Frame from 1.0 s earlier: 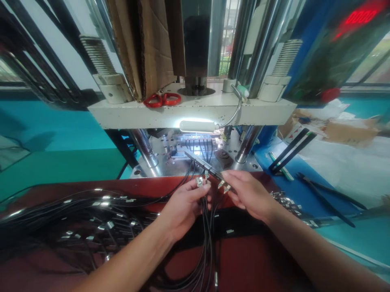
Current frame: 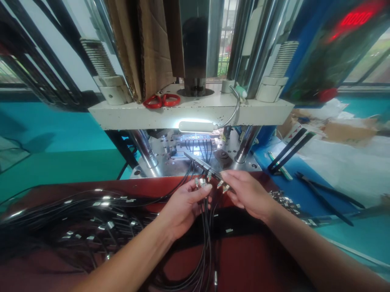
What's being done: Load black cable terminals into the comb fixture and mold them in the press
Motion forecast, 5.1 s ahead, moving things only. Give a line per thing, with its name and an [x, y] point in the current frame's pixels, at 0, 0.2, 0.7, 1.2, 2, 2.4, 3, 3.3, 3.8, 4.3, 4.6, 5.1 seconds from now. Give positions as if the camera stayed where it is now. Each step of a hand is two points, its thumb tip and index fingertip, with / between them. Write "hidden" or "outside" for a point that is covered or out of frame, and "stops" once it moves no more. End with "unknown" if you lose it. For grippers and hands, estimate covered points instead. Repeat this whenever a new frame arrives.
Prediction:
metal comb fixture bar: [205, 166] [205, 166] [206, 166] [205, 167] [202, 171] [202, 173] [206, 167] [206, 167] [203, 169] [202, 169] [201, 172] [201, 173]
left hand: [212, 187]/[212, 185] [215, 190]/[212, 189] [214, 197]/[213, 187] [214, 187]/[213, 185] [218, 186]/[214, 184] [215, 185]/[208, 181] [204, 179]/[202, 179] [204, 177]/[201, 182] [207, 184]/[205, 192] [206, 187]/[205, 194] [208, 182]/[208, 192] [208, 181]/[206, 194]
right hand: [222, 173]/[222, 186] [221, 173]/[222, 186] [221, 172]/[223, 185] [221, 174]/[221, 187] [219, 176]/[216, 188] [217, 180]/[214, 193] [222, 173]/[223, 186] [221, 175]/[222, 186] [220, 176]/[220, 188] [219, 177]/[222, 189] [219, 178]/[215, 189] [217, 180]/[214, 193]

